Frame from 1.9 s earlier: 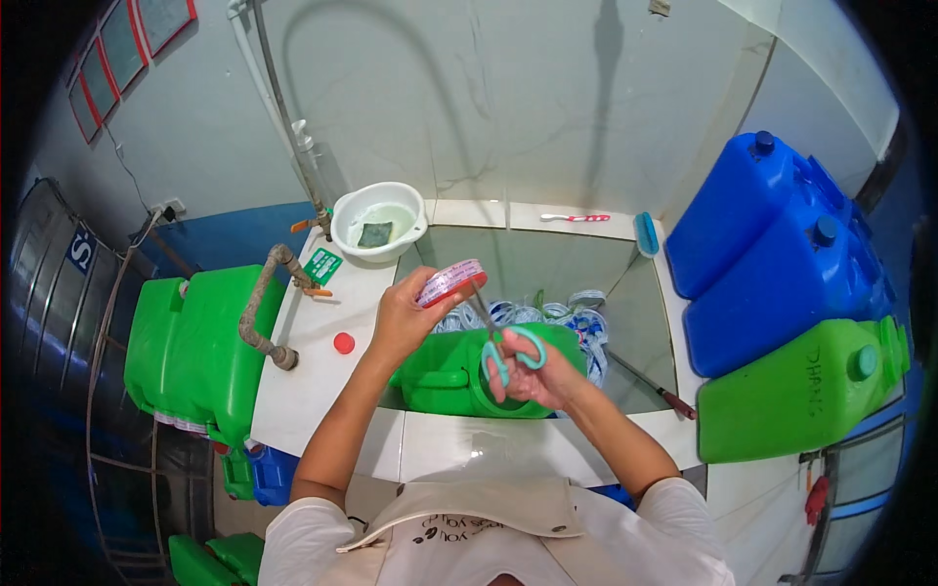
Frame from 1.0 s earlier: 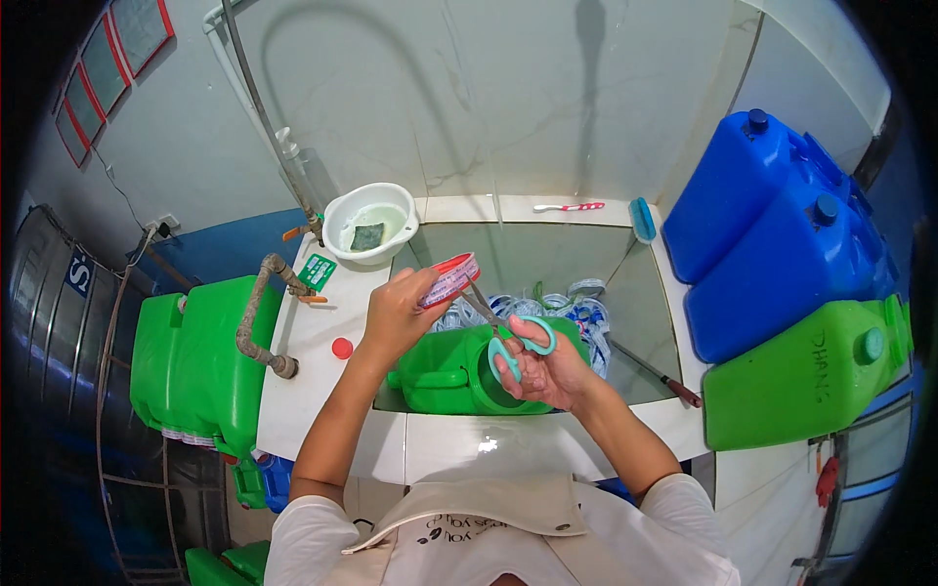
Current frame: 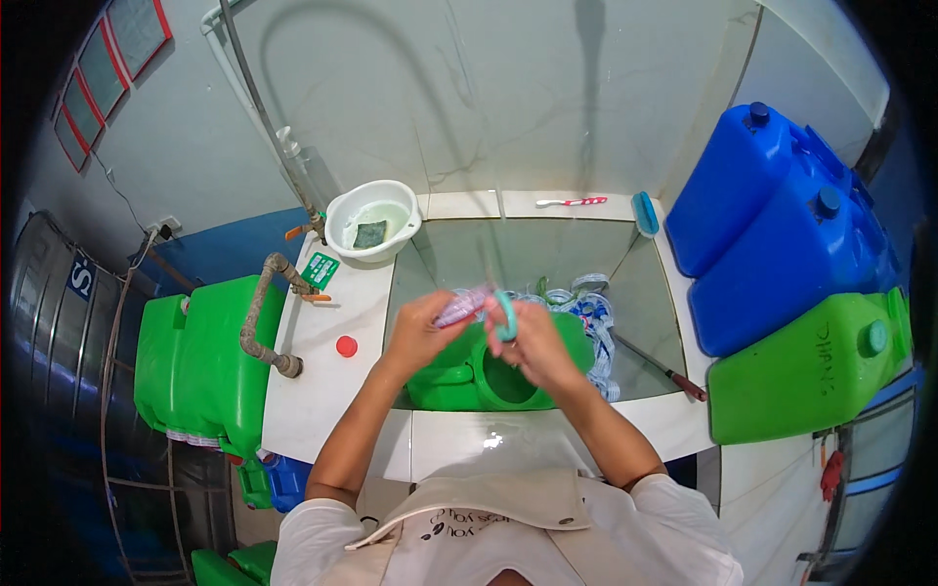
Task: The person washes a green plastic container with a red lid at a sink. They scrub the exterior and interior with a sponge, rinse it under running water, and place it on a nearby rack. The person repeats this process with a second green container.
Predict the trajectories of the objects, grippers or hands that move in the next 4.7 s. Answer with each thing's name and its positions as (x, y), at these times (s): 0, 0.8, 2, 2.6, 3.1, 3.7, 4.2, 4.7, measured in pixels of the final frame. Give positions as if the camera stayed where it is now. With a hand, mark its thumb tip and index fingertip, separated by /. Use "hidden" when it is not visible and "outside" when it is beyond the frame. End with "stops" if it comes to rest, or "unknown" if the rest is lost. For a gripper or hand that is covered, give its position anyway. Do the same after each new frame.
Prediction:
large red lid: (463, 308) (456, 287) (432, 295) (463, 247) (442, 224) (447, 256) (431, 270) (359, 308)
teal-handled scissors: (501, 305) (554, 201) (470, 192) stops
yellow and green sponge: (371, 233) (371, 233) (354, 196) (479, 197) (475, 241) (445, 226) (459, 262) (533, 253)
printed plastic seal band: (463, 306) (519, 263) hidden hidden hidden hidden hidden hidden
left hand: (454, 310)/(442, 295) (440, 309)/(428, 282) (429, 294)/(425, 273) (451, 243)/(446, 221) (404, 212)/(427, 198) (416, 231)/(454, 230) (429, 255)/(434, 243) (454, 389)/(447, 362)
right hand: (492, 306)/(494, 335) (550, 222)/(561, 214) (383, 225)/(380, 208) (464, 247)/(470, 227) (474, 249)/(480, 239) (446, 246)/(453, 235) (470, 269)/(469, 265) (522, 241)/(520, 256)

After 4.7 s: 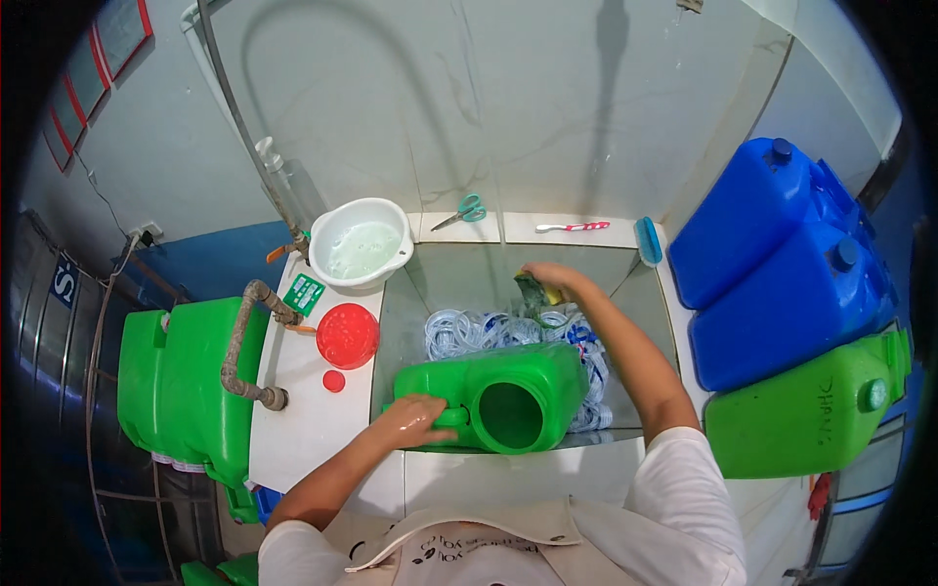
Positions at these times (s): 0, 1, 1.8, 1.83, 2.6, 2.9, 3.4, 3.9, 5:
green plastic jerrycan: (491, 396) (499, 351) (475, 365) (480, 363) (528, 368) (560, 344) (531, 352) (490, 360) (500, 346)
yellow and green sponge: (536, 289) (498, 300) (487, 287) (509, 284) (557, 309) (580, 300) (621, 284) (574, 315) (522, 267)
left hand: (447, 424)/(440, 396) (476, 322)/(467, 330) (412, 337)/(416, 361) (415, 335)/(419, 360) (539, 354)/(522, 355) (580, 312)/(560, 266) (539, 333)/(532, 279) (444, 324)/(429, 291) (476, 322)/(469, 322)
right hand: (520, 267)/(518, 282) (502, 310)/(512, 291) (485, 315)/(488, 305) (500, 298)/(504, 289) (557, 323)/(545, 315) (594, 340)/(572, 346) (592, 295)/(593, 284) (547, 316)/(547, 322) (522, 273)/(526, 252)

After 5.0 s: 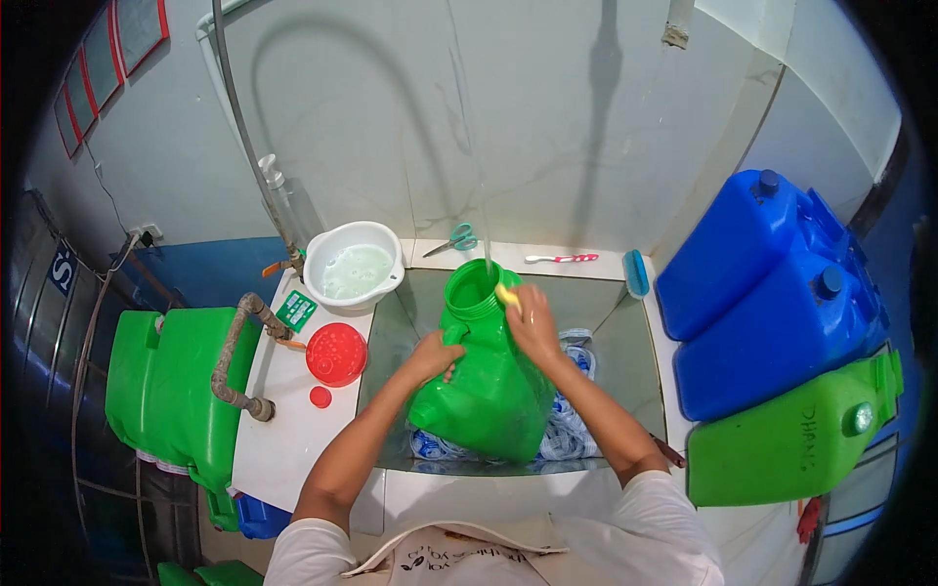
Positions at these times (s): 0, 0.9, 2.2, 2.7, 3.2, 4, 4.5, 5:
green plastic jerrycan: (487, 372) (511, 453) (500, 421) (495, 416) (500, 424) (468, 381) (463, 375) (481, 366)
yellow and green sponge: (507, 296) hidden hidden hidden (548, 340) (508, 298) (366, 270) (366, 270)
left hand: (464, 347)/(457, 347) (510, 525)/(518, 514) (503, 456)/(506, 450) (482, 460)/(479, 452) (408, 412)/(408, 399) (414, 392)/(413, 376) (429, 371)/(426, 373) (457, 337)/(448, 328)
right hand: (511, 302)/(515, 281) (485, 396)/(487, 381) (570, 422)/(572, 411) (533, 430)/(523, 426) (569, 362)/(573, 343) (525, 302)/(513, 299) (466, 259)/(464, 265) (487, 260)/(481, 266)

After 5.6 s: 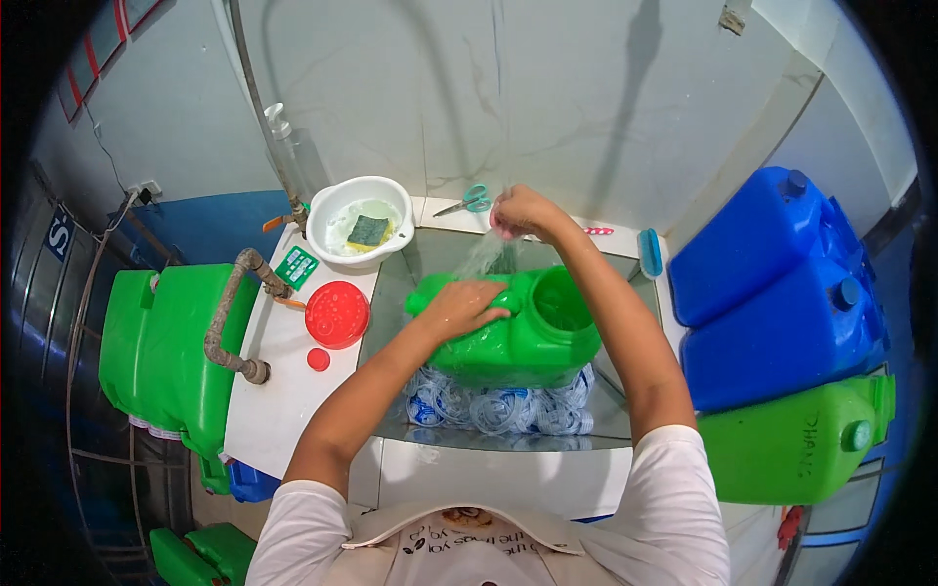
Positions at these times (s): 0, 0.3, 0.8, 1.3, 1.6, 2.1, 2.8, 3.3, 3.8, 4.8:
green plastic jerrycan: (506, 331) (478, 344) (472, 358) (465, 358) (333, 336) (323, 329) (327, 342) (327, 357) (358, 350) (476, 367)
teal-handled scissors: (467, 202) (467, 202) (466, 211) (527, 240) (580, 267) (602, 284) (585, 310) (601, 297) (543, 251) (539, 254)
small plastic tap seal: hidden hidden hidden hidden (493, 271) (483, 274) (491, 284) (494, 289) (527, 289) (531, 282)
left hand: (500, 310)/(500, 285) (454, 331)/(442, 318) (438, 367)/(428, 363) (369, 384)/(368, 357) (178, 353)/(164, 340) (172, 347)/(163, 338) (176, 360)/(167, 352) (182, 388)/(173, 381) (194, 368)/(183, 356) (420, 371)/(409, 363)
right hand: (496, 214)/(494, 222) (494, 222)/(491, 230) (480, 214)/(479, 209) (518, 281)/(523, 274) (585, 283)/(588, 260) (613, 280)/(609, 266) (593, 299)/(600, 294) (556, 318)/(561, 302) (531, 271)/(535, 263) (529, 270)/(536, 248)

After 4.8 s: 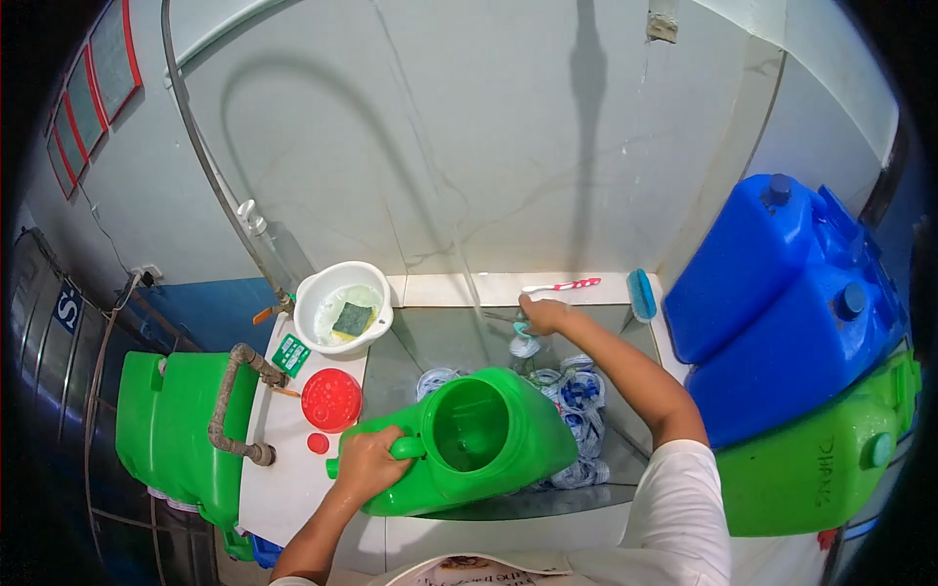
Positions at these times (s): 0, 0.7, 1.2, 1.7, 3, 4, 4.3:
green plastic jerrycan: (466, 444) (491, 430) (491, 417) (488, 411) (511, 415) (369, 376) (317, 335)
teal-handled scissors: (522, 322) (479, 286) (459, 302) stops
left hand: (411, 452)/(400, 445) (455, 432)/(446, 425) (469, 401)/(455, 390) (472, 385)/(464, 375) (458, 405)/(467, 394) (252, 497)/(276, 475) (235, 482)/(262, 460)
right hand: (519, 334)/(525, 311) (495, 299)/(499, 288) (474, 302)/(473, 307) (477, 294)/(472, 298) (497, 392)/(487, 354) (379, 174)/(431, 159) (354, 141)/(409, 129)

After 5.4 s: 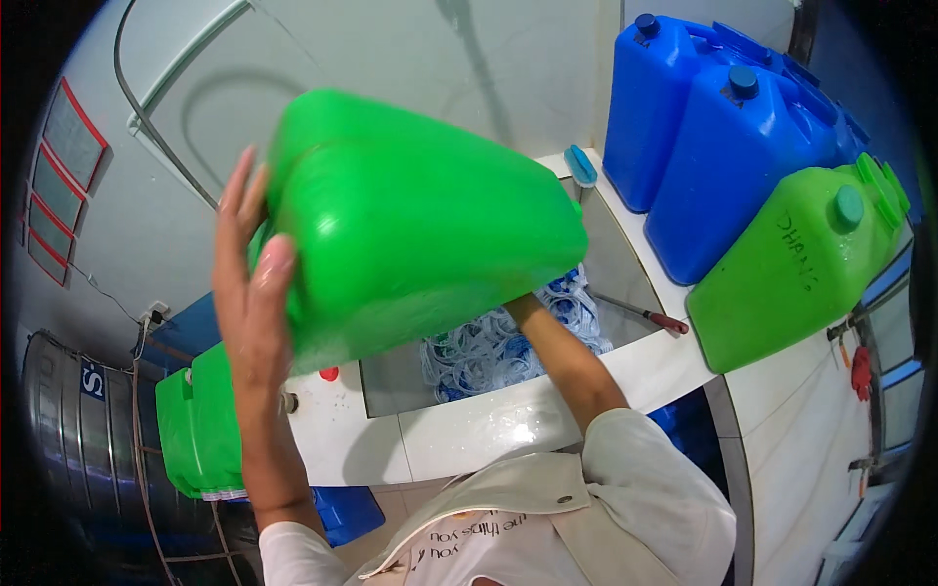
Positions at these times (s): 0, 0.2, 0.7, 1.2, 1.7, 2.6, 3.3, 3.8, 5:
green plastic jerrycan: (418, 227) (428, 195) (467, 255) (472, 302) (463, 286) (455, 305) (464, 289) (456, 294) (294, 249)
left hand: (274, 239)/(242, 161) (422, 108)/(376, 31) (353, 247)/(335, 222) (444, 290)/(428, 283) (436, 252)/(418, 245) (426, 279)/(425, 287) (442, 246)/(437, 250) (396, 329)/(406, 324) (246, 427)/(265, 405)
right hand: (479, 232)/(464, 227) (473, 231)/(461, 228) (548, 187)/(555, 172) (433, 218)/(434, 219) (420, 195)/(420, 202) (427, 200)/(426, 207) (424, 203)/(422, 200) (435, 254)/(424, 227) (312, 95)/(338, 87)

